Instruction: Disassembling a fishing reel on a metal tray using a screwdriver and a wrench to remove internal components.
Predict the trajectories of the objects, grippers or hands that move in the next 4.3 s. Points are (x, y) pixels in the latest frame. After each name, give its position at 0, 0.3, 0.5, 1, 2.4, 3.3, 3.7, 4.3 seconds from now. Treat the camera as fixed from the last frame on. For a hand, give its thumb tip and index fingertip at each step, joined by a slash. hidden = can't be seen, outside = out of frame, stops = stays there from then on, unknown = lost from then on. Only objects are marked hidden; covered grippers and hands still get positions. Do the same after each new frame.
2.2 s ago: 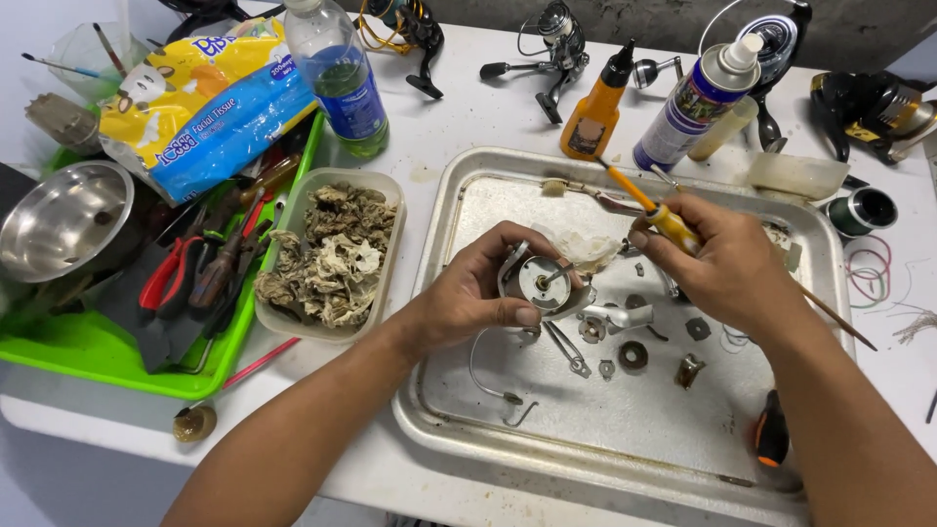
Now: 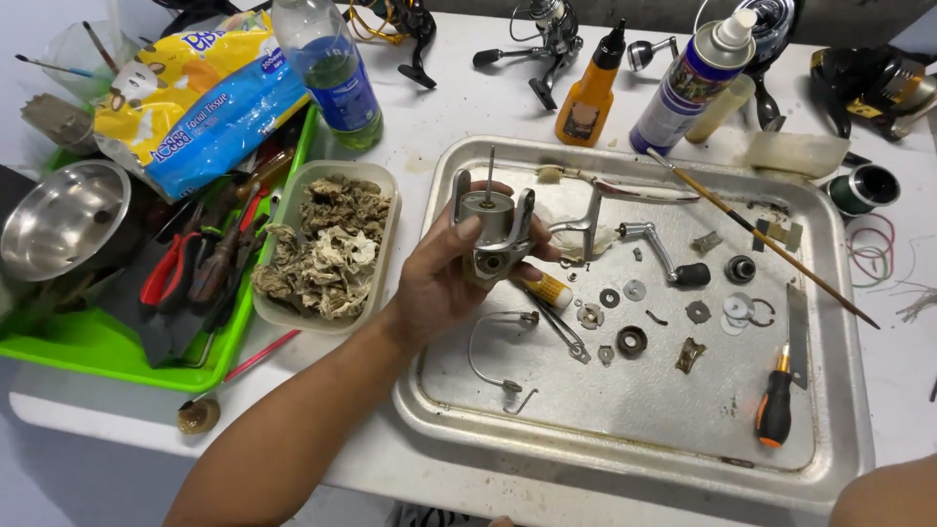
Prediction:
silver fishing reel body: (505, 261) (498, 265) (497, 269) (547, 269) (629, 293) (636, 289) (692, 278) (690, 301)
silver reel rotor: (488, 220) (481, 222) (484, 230) (515, 252) (639, 264) (641, 262) (716, 246) (707, 269)
plastic tub of dirty tissues: (325, 249) (325, 249) (325, 249) (325, 249) (325, 249) (325, 249) (325, 249) (336, 230)
red-handled pliers: (171, 265) (171, 265) (171, 265) (171, 265) hidden (150, 266) (144, 276) (144, 276)
left hand: (473, 220)/(511, 188) (447, 217)/(500, 189) (464, 232)/(505, 201) (528, 292)/(528, 230) (230, 205)/(214, 156) (171, 266)/(151, 263) (314, 345)/(284, 310) (376, 319)/(351, 314)

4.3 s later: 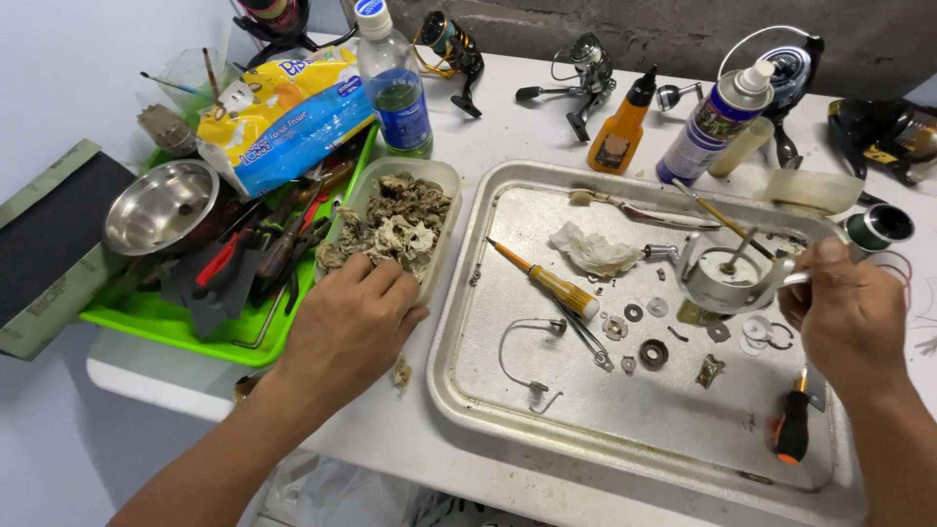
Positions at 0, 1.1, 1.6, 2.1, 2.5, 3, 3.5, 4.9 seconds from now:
silver fishing reel body: (710, 307) (634, 415) (682, 427) stops
silver reel rotor: (726, 277) (612, 389) (663, 402) stops
plastic tub of dirty tissues: (392, 230) (666, 168) (675, 174) (721, 187) (811, 194) outside hidden hidden
dark green reel spool: (878, 228) (878, 228) (878, 228) (878, 228) hidden hidden hidden (470, 169)
left hand: (425, 308)/(403, 301) (561, 227)/(581, 243) (562, 229)/(582, 244) (596, 227)/(614, 243) (682, 225)/(706, 223) (856, 187)/(915, 169) (887, 219)/(885, 218) (458, 172)/(465, 151)
right hand: (825, 239)/(784, 288) (665, 345)/(697, 392) (725, 368)/(753, 420) (717, 370)/(745, 360) outside outside unknown

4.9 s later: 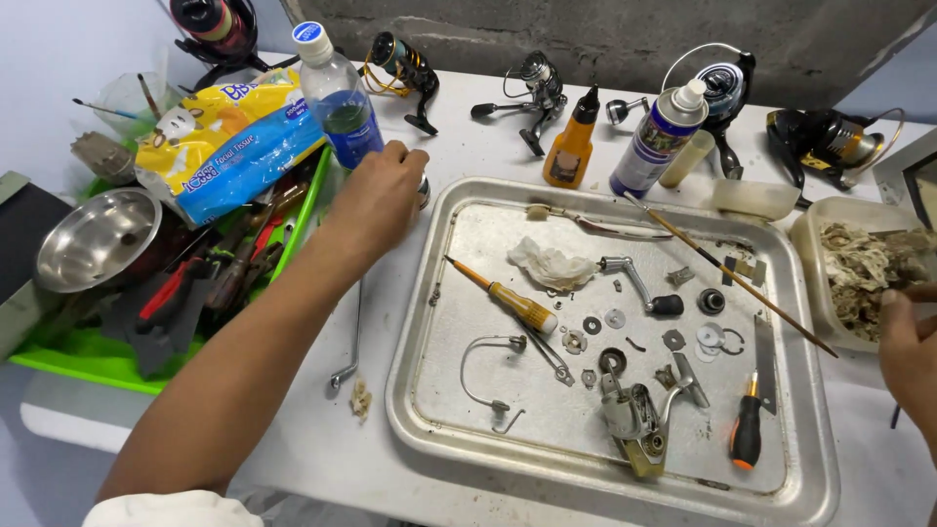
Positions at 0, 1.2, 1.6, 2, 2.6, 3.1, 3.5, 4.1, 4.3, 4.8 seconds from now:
silver fishing reel body: (643, 438) (643, 438) (643, 438) (634, 430) (642, 402) (647, 344) (596, 280) (567, 288) (564, 299) (585, 329)
silver reel rotor: (621, 413) (621, 413) (621, 413) (611, 408) (629, 371) (658, 317) (613, 255) (546, 268) (549, 274) (576, 294)
silver offset ring wrench: (356, 325) (356, 325) (356, 325) (356, 318) (357, 308) (316, 209) (544, 215) (564, 218) (582, 224) (635, 264)
left hand: (412, 194)/(417, 172) (408, 277)/(477, 227) (479, 266)/(486, 206) (454, 237)/(462, 228) (364, 279)/(342, 297) (332, 196)/(357, 212) (557, 272)/(547, 198) (584, 302)/(567, 265) (584, 315)/(580, 277) (612, 360)/(617, 332)

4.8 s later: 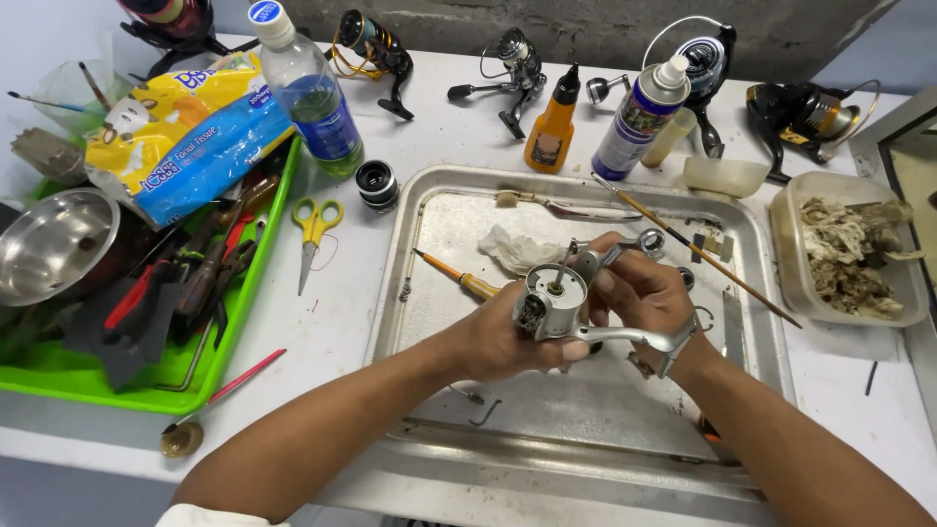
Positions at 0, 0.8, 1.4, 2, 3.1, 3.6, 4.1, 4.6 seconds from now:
silver fishing reel body: (564, 328) (561, 276) (545, 268) (506, 283) (539, 298) (502, 286) (526, 283) (529, 330)
silver reel rotor: (553, 294) (541, 253) (522, 245) (515, 258) (513, 270) (511, 260) (513, 256) (523, 294)
silver offset ring wrench: (615, 255) (674, 225) (624, 235) (585, 281) (573, 291) (571, 285) (578, 281) (588, 305)
left hand: (592, 358)/(597, 327) (566, 305)/(571, 229) (543, 282)/(546, 201) (545, 294)/(543, 220) (529, 288)/(548, 232) (534, 275)/(529, 215) (536, 274)/(525, 214) (538, 321)/(560, 269)
right hand: (600, 276)/(582, 253) (681, 212)/(643, 207) (641, 251)/(632, 232) (583, 292)/(579, 275) (572, 306)/(576, 298) (571, 299)/(578, 297) (582, 298)/(580, 287) (590, 321)/(587, 308)

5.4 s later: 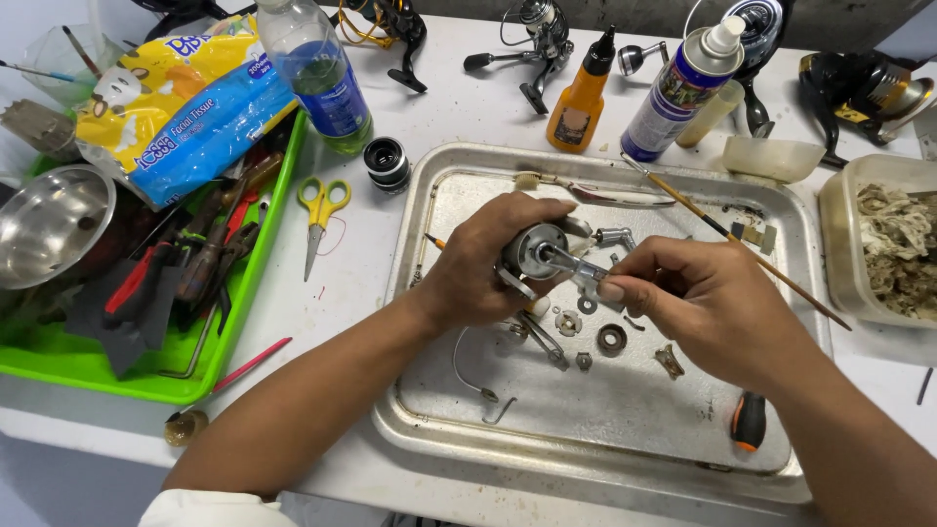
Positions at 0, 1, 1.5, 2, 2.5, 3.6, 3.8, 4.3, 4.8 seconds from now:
silver fishing reel body: (524, 281) (510, 224) (546, 296) (537, 295) (538, 299) (528, 288) (525, 289) (525, 289) (532, 297)
silver reel rotor: (537, 252) (497, 184) (552, 265) (562, 277) (569, 287) (561, 270) (559, 265) (562, 265) (566, 275)
silver offset ring wrench: (608, 281) (562, 375) (555, 403) (602, 415) stops
left hand: (564, 275)/(567, 211) (530, 208)/(503, 168) (549, 281)/(572, 231) (567, 298)/(573, 242) (548, 282)/(577, 255) (565, 286)/(569, 237) (568, 296)/(565, 234) (565, 288)/(566, 234) (573, 301)/(571, 243)
right hand: (605, 290)/(610, 302) (560, 390)/(582, 385) (550, 418)/(576, 403) (585, 286)/(592, 272) (588, 282)/(602, 279) (597, 305)/(600, 280) (603, 306)/(611, 271) (596, 305)/(609, 266) (588, 280)/(592, 265)

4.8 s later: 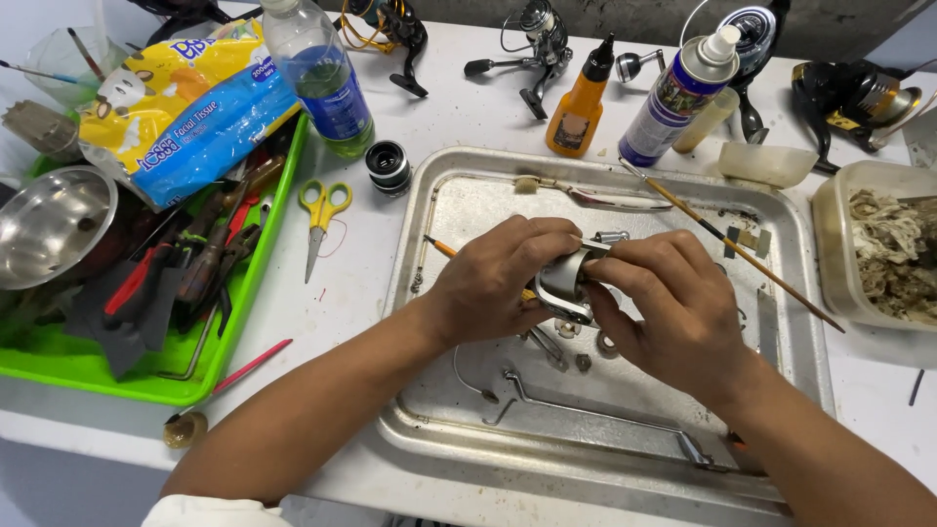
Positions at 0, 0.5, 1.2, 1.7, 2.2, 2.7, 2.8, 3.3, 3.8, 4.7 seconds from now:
silver fishing reel body: (533, 297) (536, 297) (535, 277) (464, 189) (490, 220) (547, 281) (553, 282) (538, 258) (533, 268) (550, 286)
silver reel rotor: (567, 275) (570, 280) (552, 245) (447, 144) (483, 164) (559, 225) (563, 228) (673, 164) (646, 189) (634, 206)
small rotor nut: hidden hidden (672, 248) (595, 238) hidden hidden hidden hidden (475, 225) (475, 225)
left hand: (574, 302)/(572, 244) (576, 314)/(577, 248) (555, 268)/(550, 214) (464, 155)/(455, 136) (506, 203)/(489, 112) (569, 275)/(564, 178) (572, 286)/(565, 179) (564, 286)/(571, 213) (561, 293)/(557, 261) (570, 292)/(575, 258)
right hand: (588, 280)/(593, 265) (592, 281)/(604, 270) (681, 250)/(691, 237) (597, 250)/(605, 241) (486, 223)/(473, 191) (592, 259)/(587, 197) (597, 255)/(593, 211) (710, 181)/(690, 172) (676, 198)/(644, 191) (668, 208)/(633, 206)

